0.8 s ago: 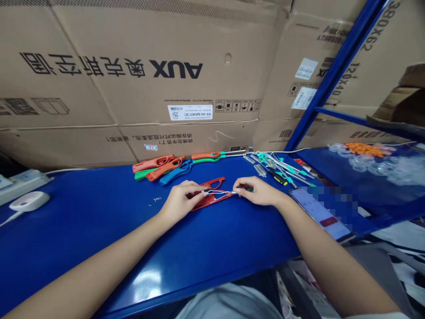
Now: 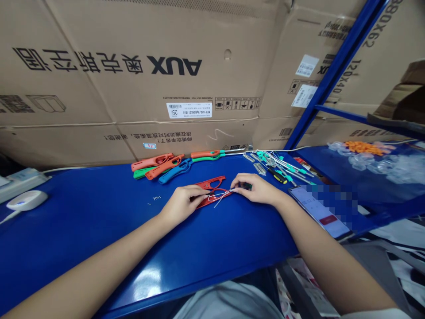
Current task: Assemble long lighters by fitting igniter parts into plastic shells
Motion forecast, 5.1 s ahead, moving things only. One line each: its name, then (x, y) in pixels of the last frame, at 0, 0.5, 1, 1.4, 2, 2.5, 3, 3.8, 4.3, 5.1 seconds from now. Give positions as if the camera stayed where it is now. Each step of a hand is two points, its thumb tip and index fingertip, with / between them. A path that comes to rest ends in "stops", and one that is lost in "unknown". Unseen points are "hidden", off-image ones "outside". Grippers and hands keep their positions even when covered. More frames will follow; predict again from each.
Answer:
metal igniter tube with white wires and teal collar: (231, 191) (230, 191) (230, 190) (231, 191) (233, 192) (234, 193) (231, 193) (230, 194) (217, 195) (217, 193)
right hand: (233, 190)/(232, 191) (233, 190)/(229, 191) (232, 189)/(229, 190) (233, 191)/(231, 192) (235, 191)/(233, 193) (237, 192)/(234, 193) (236, 192)/(233, 194) (233, 194)/(231, 197) (222, 202)/(215, 199) (221, 198)/(220, 198)

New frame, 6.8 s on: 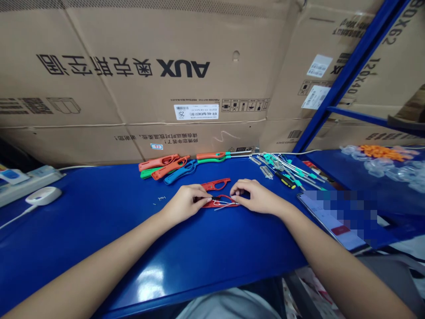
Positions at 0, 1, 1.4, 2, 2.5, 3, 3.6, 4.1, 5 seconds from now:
metal igniter tube with white wires and teal collar: (234, 202) (226, 205) (226, 205) (225, 206) (241, 203) (240, 202) (235, 201) stops
left hand: (211, 199)/(215, 200) (216, 207)/(221, 201) (216, 209)/(221, 199) (216, 210)/(221, 204) (216, 207)/(219, 205) (212, 207)/(215, 208) stops
right hand: (233, 198)/(231, 198) (224, 201)/(222, 202) (225, 203)/(223, 204) (226, 205)/(220, 206) (237, 208)/(230, 206) (236, 207)/(232, 210) (236, 205)/(226, 200) (240, 197)/(239, 198) (238, 198)/(237, 203)

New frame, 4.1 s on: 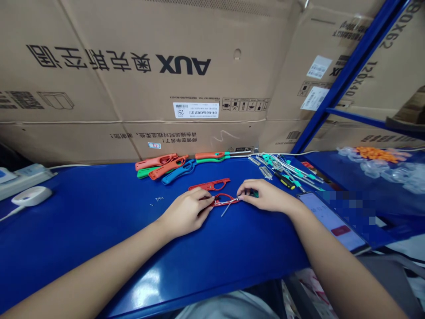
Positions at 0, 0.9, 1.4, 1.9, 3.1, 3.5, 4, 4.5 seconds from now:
metal igniter tube with white wires and teal collar: (239, 198) (236, 199) (238, 202) (233, 204) (230, 205) (231, 205) (233, 204) (236, 203)
right hand: (241, 197)/(239, 198) (238, 199)/(237, 204) (235, 202)/(239, 204) (234, 206)/(231, 206) (228, 209)/(228, 210) (226, 209)/(224, 212) (229, 209)/(228, 212) (232, 206)/(229, 209)

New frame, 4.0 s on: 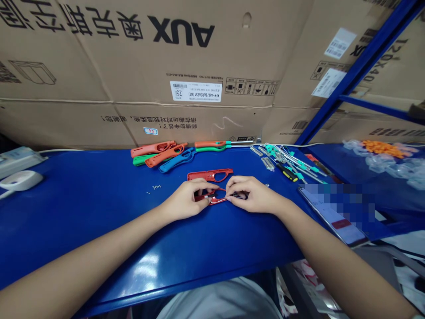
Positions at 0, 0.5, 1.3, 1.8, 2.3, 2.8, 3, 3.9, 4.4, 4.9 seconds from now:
red lighter shell half: (212, 197) (213, 196) (217, 193) (216, 192) (217, 190) (216, 190) (215, 190) (211, 188) (207, 189) (213, 190)
metal igniter tube with white wires and teal collar: (233, 195) (236, 193) (236, 190) (238, 191) (244, 188) (245, 189) (245, 189) (243, 190) (234, 191) (268, 187)
teal plastic trigger: hidden hidden hidden hidden hidden hidden (272, 154) (232, 165) (217, 183) (215, 181)
left hand: (209, 198)/(220, 189) (212, 196)/(220, 188) (213, 196)/(221, 196) (213, 197)/(220, 198) (212, 196)/(218, 194) (211, 196)/(217, 192) (212, 195)/(216, 192) (212, 190)/(217, 184) (214, 190)/(213, 184) (213, 189)/(212, 191)
right hand: (228, 199)/(227, 202) (232, 197)/(229, 200) (236, 193)/(231, 193) (234, 195)/(229, 196) (260, 167)/(257, 162) (281, 162)/(280, 155) (275, 158)/(271, 150) (231, 164)/(227, 157) (214, 181)/(220, 178) (216, 177)/(219, 185)

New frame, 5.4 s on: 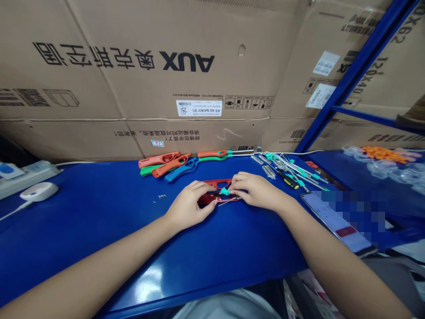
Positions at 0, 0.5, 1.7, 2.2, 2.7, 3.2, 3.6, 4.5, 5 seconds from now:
metal igniter tube with white wires and teal collar: (238, 197) hidden (267, 190) (267, 190) (266, 189) (266, 189) (265, 188) hidden hidden
teal plastic trigger: (224, 191) (221, 196) (220, 196) (220, 196) (220, 196) (219, 195) (219, 196) (219, 202) (218, 201)
right hand: (231, 192)/(229, 196) (227, 197)/(228, 202) (227, 197)/(229, 204) (226, 196)/(227, 203) (226, 196)/(227, 203) (226, 196)/(227, 203) (226, 198)/(228, 204) (226, 206)/(221, 197) (227, 206)/(220, 198)

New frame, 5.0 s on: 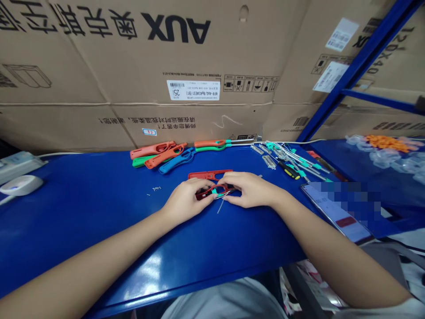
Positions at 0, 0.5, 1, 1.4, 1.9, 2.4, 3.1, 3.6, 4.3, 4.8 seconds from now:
metal igniter tube with white wires and teal collar: hidden hidden hidden hidden (242, 195) (252, 193) hidden hidden hidden hidden
teal plastic trigger: (216, 192) (217, 191) (217, 191) (221, 191) (224, 192) (225, 193) (222, 194) stops
clear lighter fuel tank: (270, 162) (270, 162) (270, 162) (270, 162) (270, 162) (268, 160) (209, 186) (204, 190) stops
left hand: (216, 195)/(216, 189) (214, 196)/(219, 186) (214, 197)/(220, 184) (212, 196)/(220, 186) (216, 199)/(221, 198) (216, 200)/(217, 191) (213, 188)/(212, 189) (214, 188)/(214, 188) (216, 191)/(216, 196) (215, 193)/(217, 195)
right hand: (225, 198)/(218, 189) (226, 194)/(218, 188) (227, 195)/(218, 186) (231, 197)/(224, 192) (234, 188)/(228, 182) (267, 165)/(270, 164) (225, 190)/(220, 179) (226, 199)/(227, 199) (220, 194)/(226, 194) (219, 193)/(226, 193)

